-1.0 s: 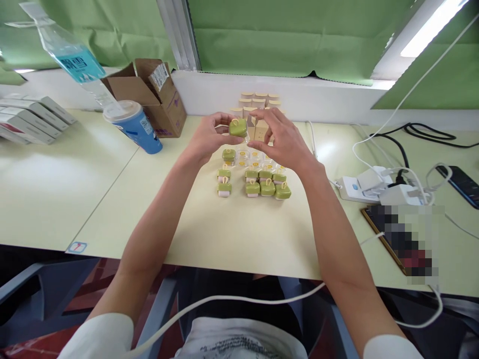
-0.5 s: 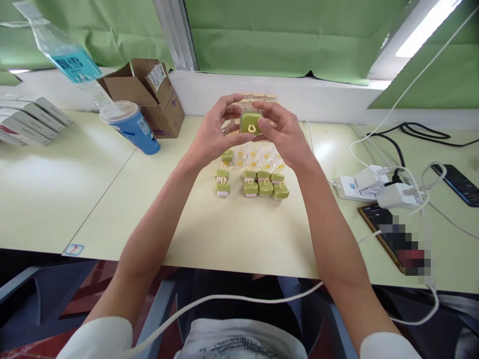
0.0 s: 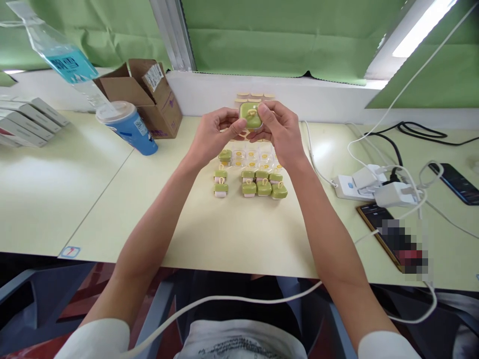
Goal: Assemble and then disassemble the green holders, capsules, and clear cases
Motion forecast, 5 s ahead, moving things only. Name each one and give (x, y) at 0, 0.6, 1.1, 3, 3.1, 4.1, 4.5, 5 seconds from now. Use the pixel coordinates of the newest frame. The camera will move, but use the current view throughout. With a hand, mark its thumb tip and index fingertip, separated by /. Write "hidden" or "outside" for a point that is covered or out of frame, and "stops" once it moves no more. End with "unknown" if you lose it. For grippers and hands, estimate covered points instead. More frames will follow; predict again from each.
green holder in clear case: (251, 115) (217, 132) (221, 144) (226, 145) stops
green holder with capsule: (221, 189) (221, 189) (221, 189) (221, 189) (221, 189) (220, 192) (221, 207) (249, 128)
clear plastic case: (239, 153) (239, 153) (239, 153) (238, 147) (236, 145) (224, 126) (229, 126) (232, 132)
left hand: (252, 128)/(248, 115) (224, 141)/(219, 126) (219, 150)/(222, 139) (228, 136)/(230, 114) (230, 138)/(232, 114) (229, 134)/(220, 114) (236, 138)/(224, 115) (245, 149)/(243, 123)
right hand: (255, 99)/(253, 111) (256, 122)/(256, 124) (255, 124)/(255, 126) (242, 147)/(236, 154) (241, 146)/(235, 153) (225, 196)/(215, 192) (227, 214)/(215, 207) (244, 140)/(250, 119)

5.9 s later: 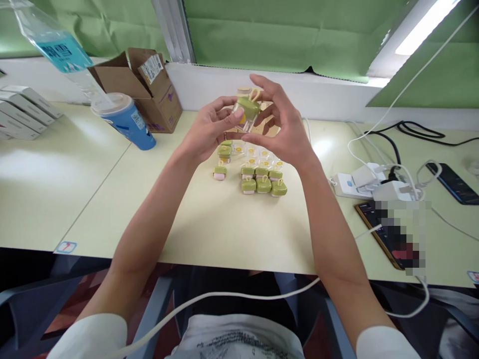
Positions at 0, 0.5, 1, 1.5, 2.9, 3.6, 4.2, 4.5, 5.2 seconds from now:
green holder with capsule: (248, 108) (244, 106) (251, 103) (251, 106) (246, 120) (238, 136) (238, 142) stops
clear plastic case: (243, 120) (242, 121) (250, 116) (248, 119) hidden hidden (238, 149) hidden hidden
left hand: (249, 111)/(243, 103) (252, 123)/(245, 103) (259, 133)/(245, 93) (253, 135)/(245, 98) (228, 157)/(232, 135) (227, 160)/(230, 144) (228, 160)/(231, 143) (227, 153)/(232, 139) (238, 157)/(235, 154)
right hand: (236, 137)/(246, 82) (240, 133)/(236, 97) (240, 127)/(243, 92) (239, 124)/(241, 94) (242, 127)/(242, 112) (237, 143)/(239, 135) (268, 133)/(264, 130) (236, 154)/(233, 159) (234, 185)/(223, 182)

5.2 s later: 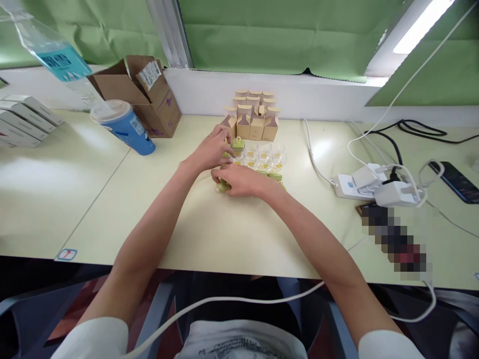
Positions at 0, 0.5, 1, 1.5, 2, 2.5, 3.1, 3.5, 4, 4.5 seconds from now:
green holder with capsule: (224, 183) (273, 110) (278, 103) (263, 108) (248, 117) (241, 113) (247, 116) (236, 144) (238, 151) (238, 153)
clear plastic case: hidden hidden (246, 137) (243, 133) (242, 126) (242, 125) (246, 127) (241, 148) (238, 159) (238, 162)
left hand: (237, 160)/(234, 157) (240, 166)/(234, 162) (243, 143)/(238, 141) (252, 147)/(254, 118) (254, 137)/(251, 110) (243, 114)/(243, 106) (253, 132)/(243, 114) (238, 158)/(242, 142) (237, 162)/(241, 149) (237, 166)/(242, 142)
right hand: (233, 189)/(222, 186) (276, 111)/(273, 97) (285, 92)/(280, 94) (266, 104)/(270, 96) (243, 124)/(253, 113) (232, 145)/(239, 99) (235, 136)/(238, 115) (251, 134)/(244, 111) (256, 132)/(248, 123) (278, 150)/(276, 138)

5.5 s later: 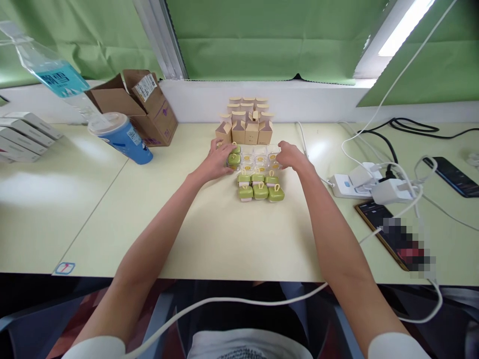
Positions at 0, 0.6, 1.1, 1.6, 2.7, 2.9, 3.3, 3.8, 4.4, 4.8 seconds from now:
green holder with capsule: (244, 179) (244, 179) (243, 179) (236, 180) (238, 125) (238, 125) (240, 125) (238, 119) (239, 123) (237, 135)
clear plastic case: (247, 157) (247, 157) (247, 157) (247, 160) (258, 123) (258, 122) (254, 122) (256, 120) (253, 120) (248, 131)
left hand: (232, 172)/(238, 149) (243, 177)/(243, 175) (241, 181)/(243, 179) (238, 185)/(238, 175) (240, 141)/(237, 112) (241, 142)/(237, 113) (245, 140)/(238, 116) (243, 133)/(235, 111) (243, 135)/(240, 116) (174, 85)/(211, 98)

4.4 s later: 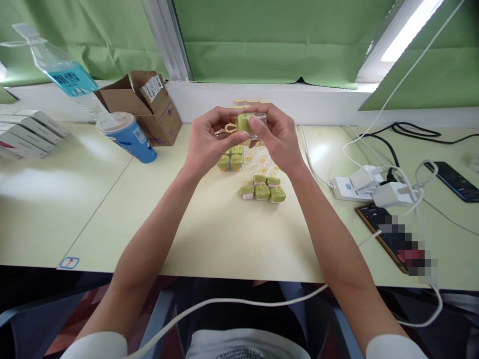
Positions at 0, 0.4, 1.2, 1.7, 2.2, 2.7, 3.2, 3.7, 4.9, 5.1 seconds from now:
green holder with capsule: (244, 124) (242, 135) (238, 143) (248, 135) (250, 121) (257, 136) (254, 140) (250, 147) stops
clear plastic case: (257, 122) (252, 132) hidden hidden hidden hidden hidden hidden hidden hidden
left hand: (248, 136)/(244, 117) (184, 87)/(217, 100) (240, 130)/(242, 114) (255, 140)/(254, 119) (252, 127)/(241, 110) (240, 167)/(243, 153) (234, 168)/(241, 157) (233, 168)/(240, 157) (244, 167)/(251, 163) (246, 170)/(249, 172)
right hand: (251, 115)/(245, 118) (252, 108)/(241, 133) (251, 108)/(236, 139) (259, 98)/(246, 129) unknown

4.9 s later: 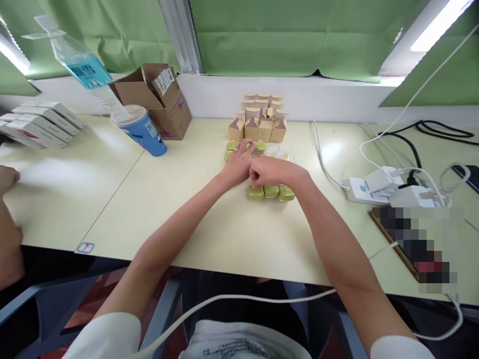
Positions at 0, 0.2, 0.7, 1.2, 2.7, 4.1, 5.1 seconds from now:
green holder with capsule: (257, 192) (257, 189) (263, 162) (255, 170) (251, 169) (258, 159) (257, 157)
left hand: (252, 164)/(259, 160) (254, 166)/(257, 169) (249, 177)/(254, 166) (252, 182)/(260, 154) (251, 180)/(263, 153) (241, 168)/(248, 145) (237, 168)/(241, 134)
right hand: (258, 188)/(262, 186) (257, 184)/(266, 184) (259, 155)/(272, 156) (260, 163)/(259, 166) (262, 168)/(254, 171) (263, 154)/(259, 156) (251, 164)/(259, 133)

